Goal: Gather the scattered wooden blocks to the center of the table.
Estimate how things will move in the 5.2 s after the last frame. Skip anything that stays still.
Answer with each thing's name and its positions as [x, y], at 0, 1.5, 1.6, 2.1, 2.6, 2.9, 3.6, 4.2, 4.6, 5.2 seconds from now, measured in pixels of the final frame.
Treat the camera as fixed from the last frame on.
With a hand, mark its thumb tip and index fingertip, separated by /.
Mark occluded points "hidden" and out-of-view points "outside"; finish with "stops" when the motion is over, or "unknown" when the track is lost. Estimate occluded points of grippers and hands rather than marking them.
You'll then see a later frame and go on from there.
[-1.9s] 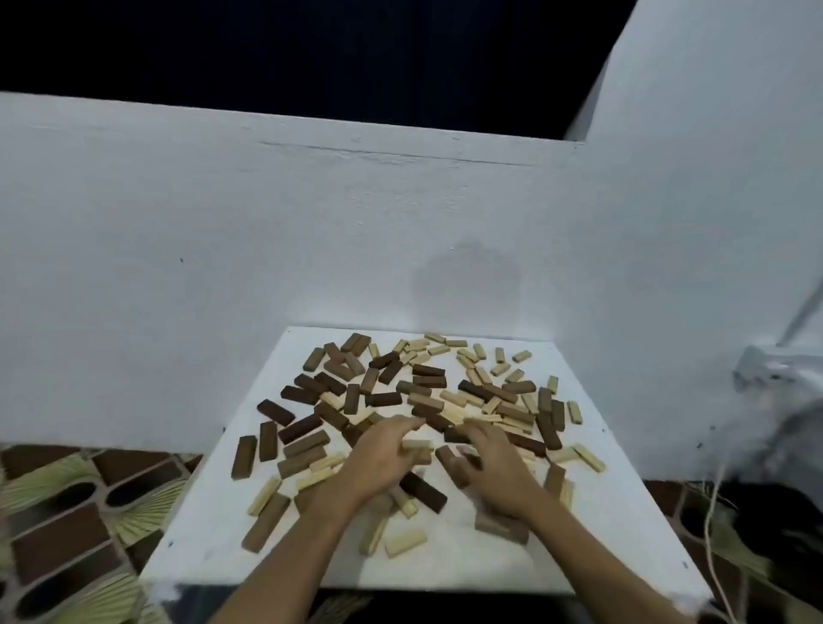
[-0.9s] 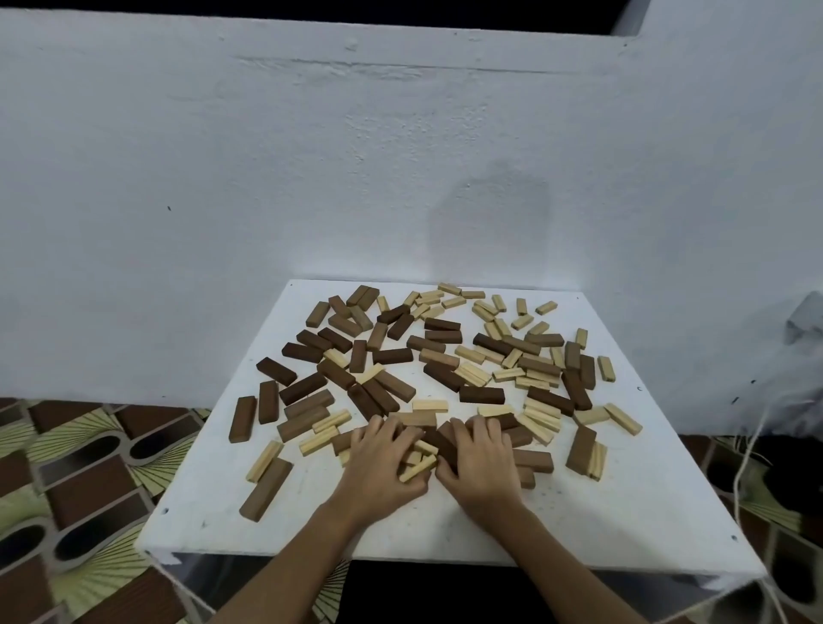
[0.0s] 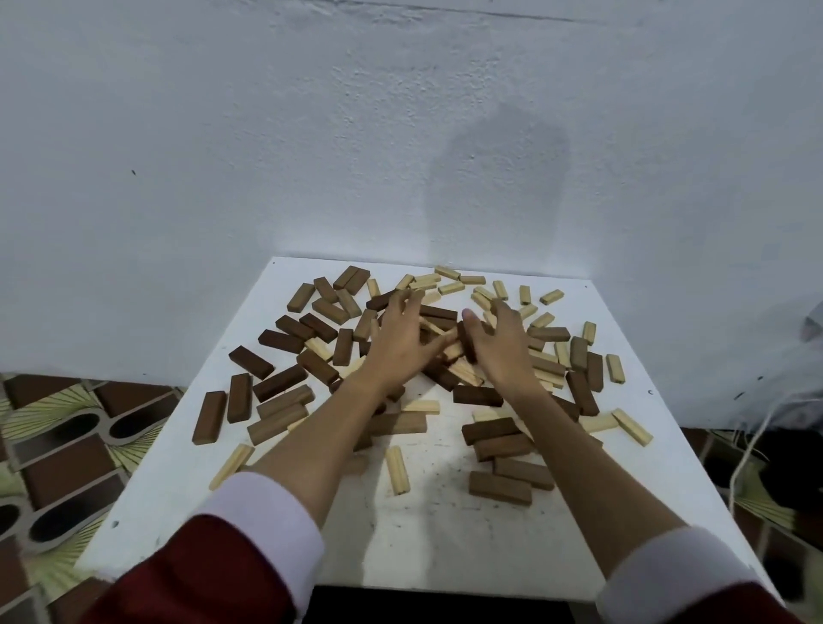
pile of mixed wooden blocks: [431, 360] [415, 373] [415, 373] [422, 364] [417, 355] [419, 362] [419, 362] [412, 349] [423, 355] [423, 358]
left hand: [452, 333]/[423, 290] [383, 468]/[358, 416] [382, 466]/[361, 416] [414, 393]/[384, 345] [364, 352]/[342, 306] [265, 401]/[247, 367] [267, 397]/[270, 363] [361, 330]/[354, 308] [303, 387]/[277, 364] [314, 419]/[301, 386]
right hand: [465, 307]/[484, 295] [395, 454]/[422, 441] [395, 449]/[422, 436] [434, 359]/[459, 349] [399, 349]/[416, 324] [251, 509]/[252, 448] [287, 441]/[314, 411] [402, 324]/[420, 308] [289, 433]/[332, 376] [338, 416]/[363, 366]

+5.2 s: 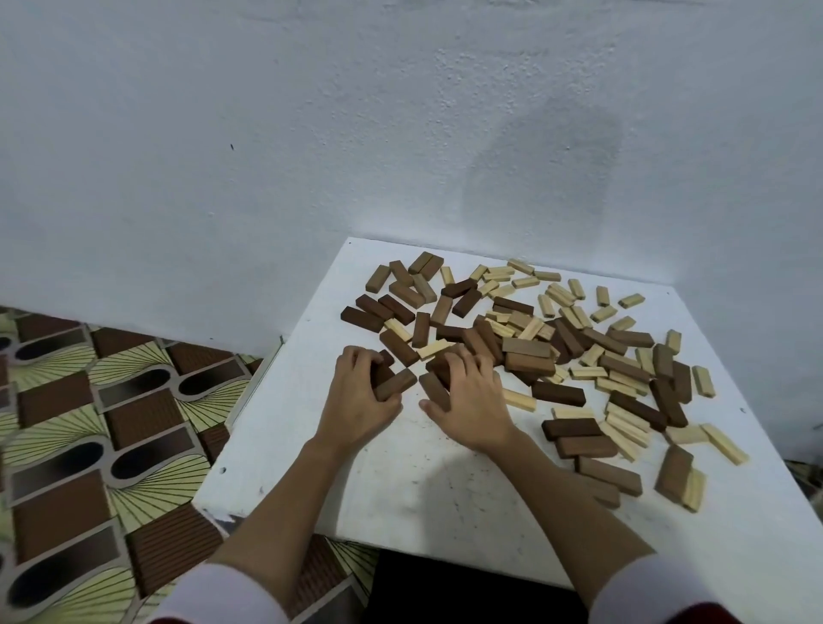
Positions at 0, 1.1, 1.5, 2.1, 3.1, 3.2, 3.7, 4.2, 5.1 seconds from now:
pile of mixed wooden blocks: [521, 347] [512, 332] [518, 331] [529, 330] [533, 342] [534, 342] [515, 340] [523, 341] [523, 341]
left hand: [399, 396]/[386, 363] [486, 310]/[454, 275] [511, 321]/[498, 297] [374, 327]/[392, 293] [397, 351]/[374, 323] [397, 347]/[375, 322] [499, 316]/[477, 289] [445, 281]/[430, 279] [471, 281]/[464, 270]
right hand: [420, 396]/[444, 350] [508, 315]/[556, 279] [516, 322]/[535, 299] [385, 349]/[420, 321] [403, 370]/[419, 339] [403, 370]/[419, 341] [518, 312]/[536, 295] [513, 292]/[524, 275] [528, 289]/[526, 284]

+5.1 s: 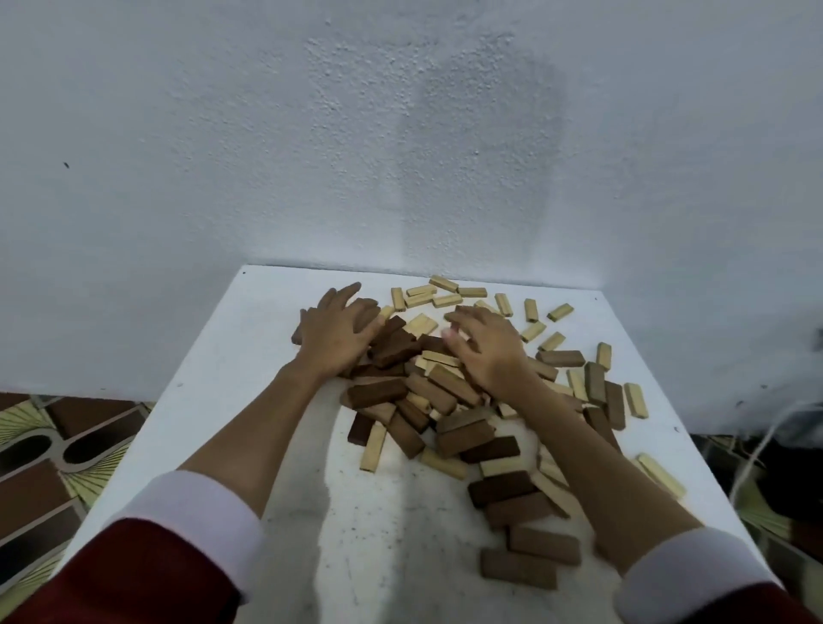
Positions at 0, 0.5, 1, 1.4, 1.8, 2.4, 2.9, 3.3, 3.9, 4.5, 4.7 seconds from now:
pile of mixed wooden blocks: [450, 380] [450, 380] [450, 380] [450, 380] [450, 380] [446, 376] [459, 385] [459, 385] [459, 385] [452, 391] [429, 382]
left hand: [381, 315]/[375, 300] [599, 606]/[560, 481] [582, 593]/[533, 480] [572, 592]/[533, 519] [556, 560]/[525, 502] [426, 359]/[412, 338] [583, 504]/[553, 417] [567, 519]/[558, 435] [554, 512]/[534, 456] [434, 364]/[399, 335] [409, 349]/[387, 327]
right hand: [442, 325]/[444, 314] [606, 472]/[619, 440] [588, 518]/[607, 480] [576, 507]/[595, 494] [570, 501]/[583, 471] [434, 374]/[448, 341] [572, 434]/[571, 413] [554, 481]/[571, 462] [557, 488]/[573, 458] [468, 385]/[487, 360] [424, 371]/[433, 334]

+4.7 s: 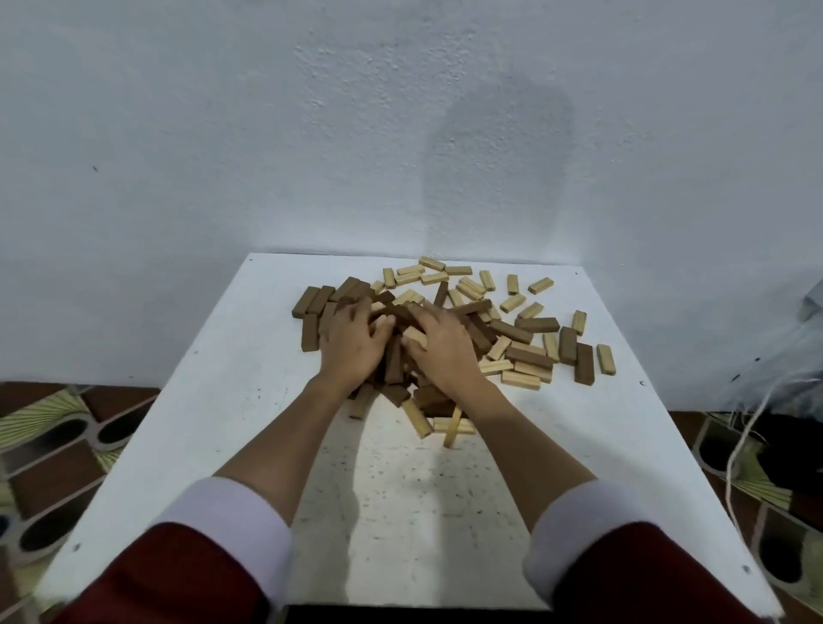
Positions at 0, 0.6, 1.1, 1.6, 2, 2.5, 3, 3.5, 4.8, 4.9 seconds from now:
left hand: [390, 313]/[373, 297] [519, 359]/[530, 317] [531, 386]/[537, 336] [541, 398]/[539, 343] [540, 399]/[536, 335] [415, 324]/[386, 283] [401, 304]/[383, 276] [449, 271]/[434, 246] [431, 274]/[431, 259] [432, 271]/[431, 256]
right hand: [403, 331]/[413, 300] [563, 335]/[569, 321] [548, 344]/[587, 334] [544, 340]/[586, 332] [551, 338]/[572, 346] [425, 294]/[443, 291] [450, 291]/[465, 277] [519, 271]/[543, 271] [465, 281]/[477, 261] [460, 272]/[473, 250]

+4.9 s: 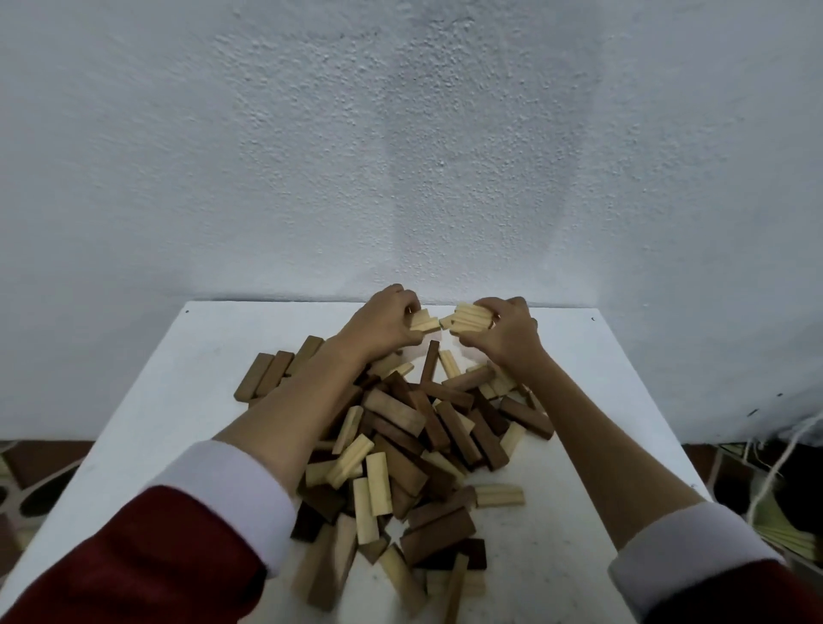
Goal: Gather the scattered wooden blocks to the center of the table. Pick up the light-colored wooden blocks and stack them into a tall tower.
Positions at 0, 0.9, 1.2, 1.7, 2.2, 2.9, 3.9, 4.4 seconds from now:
light wooden block: hidden hidden hidden hidden hidden hidden [359, 495] outside
light wooden block: hidden hidden hidden hidden hidden hidden [427, 531] outside
left hand: [420, 334]/[419, 312] [344, 345]/[360, 321] [369, 334]/[385, 315] [373, 333]/[378, 335] [367, 336]/[362, 324] [354, 373]/[338, 377] [366, 509]/[366, 456] outside
right hand: [456, 336]/[471, 303] [460, 331]/[443, 319] [460, 333]/[438, 315] [492, 336]/[497, 326] [517, 370]/[519, 363] [395, 411]/[407, 385] [412, 522]/[429, 498] outside

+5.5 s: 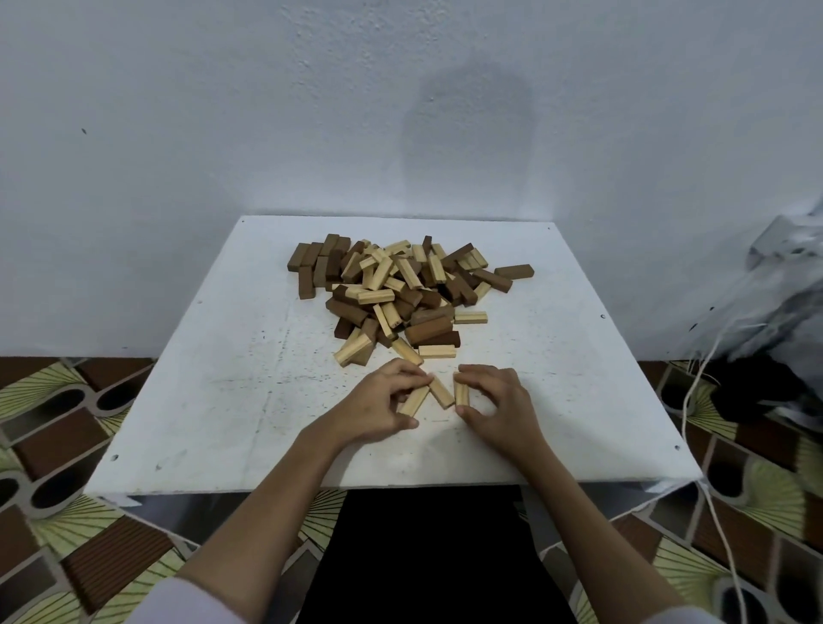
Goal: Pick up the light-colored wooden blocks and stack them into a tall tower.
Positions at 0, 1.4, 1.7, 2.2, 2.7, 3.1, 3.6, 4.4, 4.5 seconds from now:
light wooden block: [414, 400] [425, 393] [425, 393] [425, 393] [425, 393] [425, 393] [425, 393] [431, 392] [437, 391]
left hand: [419, 421]/[434, 372] [418, 360]/[383, 288] [411, 351]/[386, 286] [338, 255]/[323, 230] [352, 249]/[342, 242] [337, 241]/[330, 235] [331, 338]/[333, 318] [445, 412]/[436, 344] [451, 411]/[444, 345]
right hand: [454, 406]/[452, 376] [423, 346]/[465, 281] [410, 353]/[437, 275] [459, 262]/[484, 233] [431, 245]/[438, 242] [441, 239]/[449, 229] [446, 348]/[437, 347] [450, 411]/[443, 356] [454, 412]/[447, 356]

